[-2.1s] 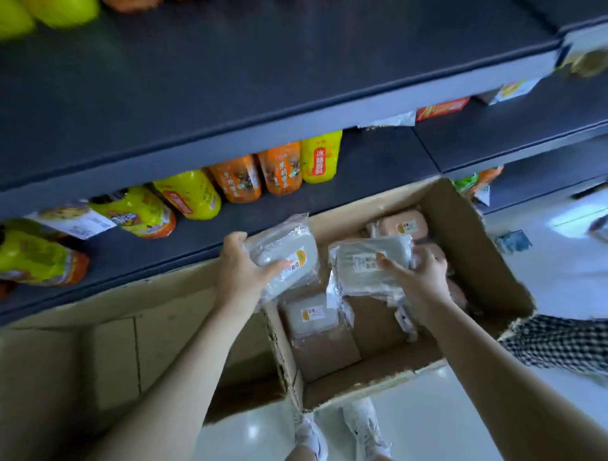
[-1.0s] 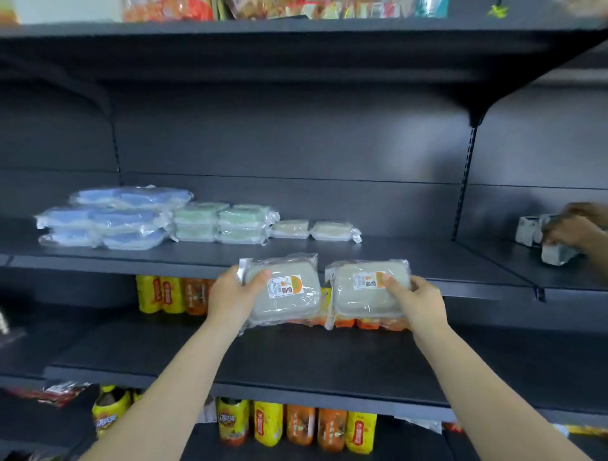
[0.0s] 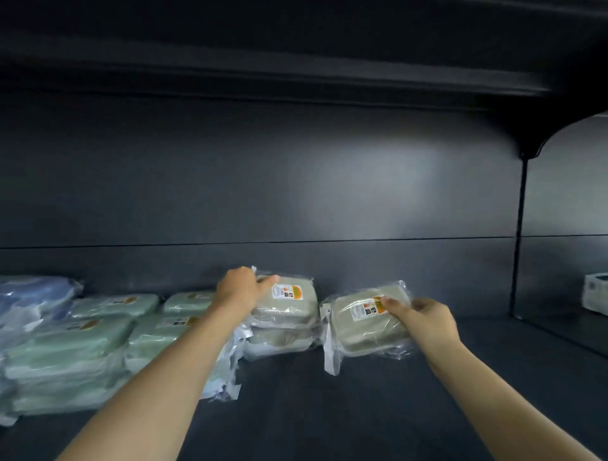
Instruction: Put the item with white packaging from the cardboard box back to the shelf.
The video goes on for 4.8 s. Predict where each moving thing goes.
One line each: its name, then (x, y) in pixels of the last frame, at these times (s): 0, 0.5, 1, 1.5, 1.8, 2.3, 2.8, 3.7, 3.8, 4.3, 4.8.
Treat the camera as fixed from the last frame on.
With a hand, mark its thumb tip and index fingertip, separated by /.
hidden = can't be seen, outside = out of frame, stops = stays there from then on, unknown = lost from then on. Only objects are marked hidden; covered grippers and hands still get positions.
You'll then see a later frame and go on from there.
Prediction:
white soap box in plastic wrap: (370, 320) (369, 305) (347, 302) stops
left hand: (275, 273)/(251, 286) (299, 304)/(282, 294) (284, 306)/(279, 288) (282, 307)/(276, 289) (281, 308)/(274, 291) (280, 304)/(272, 291) (308, 328)/(297, 311) unknown
right hand: (382, 297)/(394, 306) (378, 283)/(392, 301) (348, 283)/(362, 286) (342, 317)/(351, 288) (345, 316)/(350, 285) (346, 308)/(360, 283) (414, 345)/(407, 313) unknown

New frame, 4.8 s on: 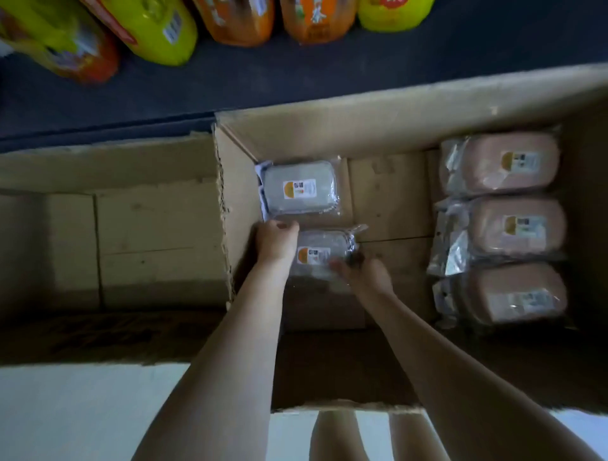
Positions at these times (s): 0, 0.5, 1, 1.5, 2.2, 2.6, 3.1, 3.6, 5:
white soap box in plastic wrap: (300, 188) (300, 188) (310, 190) (332, 220) hidden hidden hidden hidden hidden
white soap box in plastic wrap: (318, 254) (351, 269) (387, 241) (423, 251) hidden hidden hidden hidden hidden
left hand: (295, 227)/(299, 229) (291, 208)/(282, 215) (304, 184)/(290, 201) (330, 217)/(315, 218) unknown
right hand: (328, 257)/(338, 269) (368, 269)/(382, 267) (405, 241)/(431, 230) (439, 255)/(471, 232) unknown

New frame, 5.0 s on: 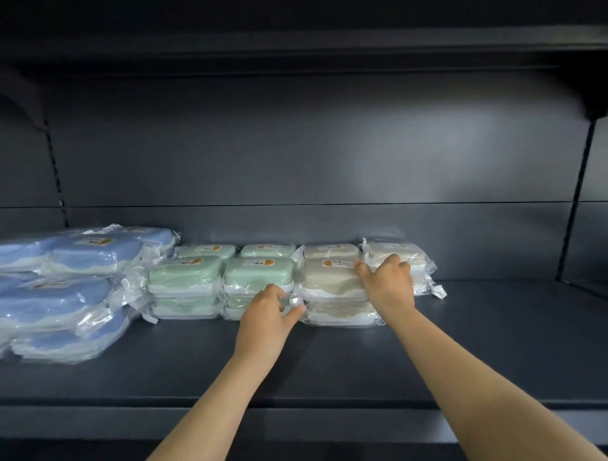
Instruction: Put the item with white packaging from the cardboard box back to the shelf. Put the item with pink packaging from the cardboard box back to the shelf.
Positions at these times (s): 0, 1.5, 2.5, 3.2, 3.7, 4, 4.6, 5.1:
left hand: (302, 301)/(283, 292) (328, 271)/(319, 256) unknown
right hand: (358, 260)/(383, 268) (367, 281)/(380, 263) unknown

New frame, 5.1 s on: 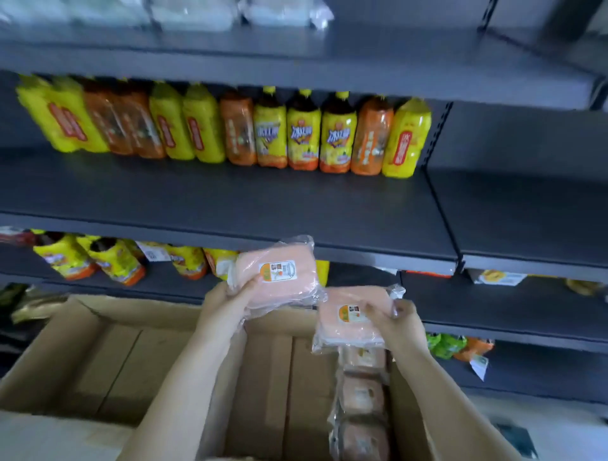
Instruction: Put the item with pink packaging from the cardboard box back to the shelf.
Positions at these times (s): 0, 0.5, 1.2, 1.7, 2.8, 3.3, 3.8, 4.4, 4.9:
pink soap box in plastic wrap: (275, 275) (112, 72) outside outside outside outside (358, 0) stops
pink soap box in plastic wrap: (353, 315) (307, 124) outside (438, 13) (420, 6) (416, 6) outside stops
left hand: (260, 276)/(257, 284) (95, 64)/(105, 84) outside outside outside outside outside (264, 167)/(262, 153) (276, 398)/(273, 382)
right hand: (361, 300)/(388, 304) (322, 96)/(386, 111) outside outside outside outside outside (372, 225)/(400, 184) (354, 414)/(366, 397)

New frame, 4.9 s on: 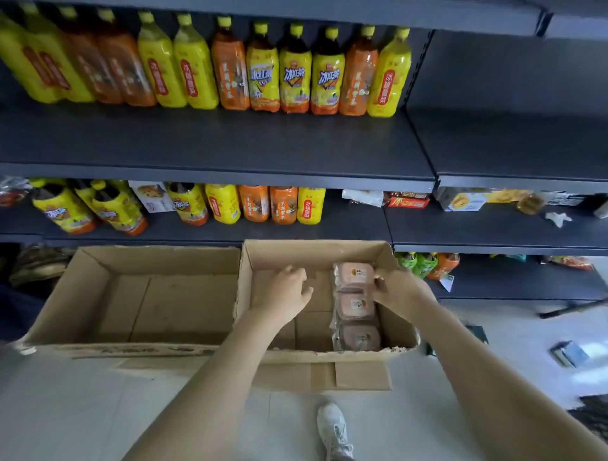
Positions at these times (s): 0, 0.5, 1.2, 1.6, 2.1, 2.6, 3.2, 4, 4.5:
pink soap box in plastic wrap: (355, 275) (355, 275) (355, 275) (355, 275) (354, 276) (319, 263) (305, 88) outside outside
pink soap box in plastic wrap: (360, 337) (360, 337) (354, 339) (362, 323) (365, 316) (373, 281) (396, 87) outside outside
left hand: (311, 280)/(304, 274) (324, 300)/(319, 302) (328, 302)/(327, 305) (343, 278)/(338, 282) (342, 277)/(332, 280) (307, 262)/(300, 267) (273, 79)/(272, 95) outside outside
right hand: (366, 288)/(373, 279) (372, 317)/(373, 322) (352, 336)/(367, 339) (366, 315)/(383, 326) (370, 310)/(384, 320) (379, 275)/(385, 280) (412, 73)/(420, 82) outside outside

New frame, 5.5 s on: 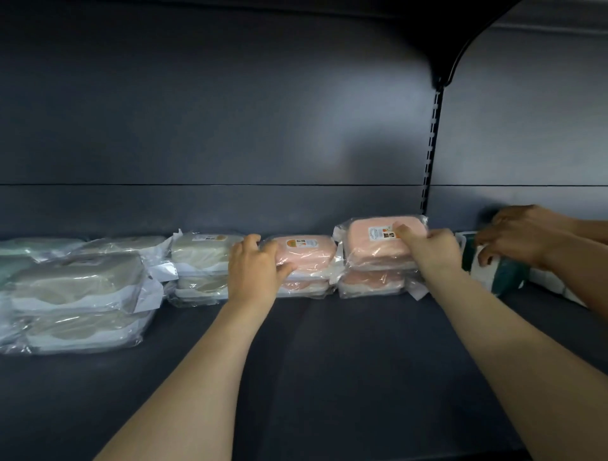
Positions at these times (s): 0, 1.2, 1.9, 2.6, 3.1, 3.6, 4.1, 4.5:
pink soap box in plastic wrap: (384, 241) (358, 249) (365, 248) (365, 248) hidden hidden hidden hidden
left hand: (292, 261)/(272, 249) (278, 255)/(269, 237) (292, 248)/(283, 233) outside outside outside outside outside
right hand: (395, 222)/(418, 239) (355, 252)/(367, 232) (361, 260)/(376, 242) outside outside outside outside outside

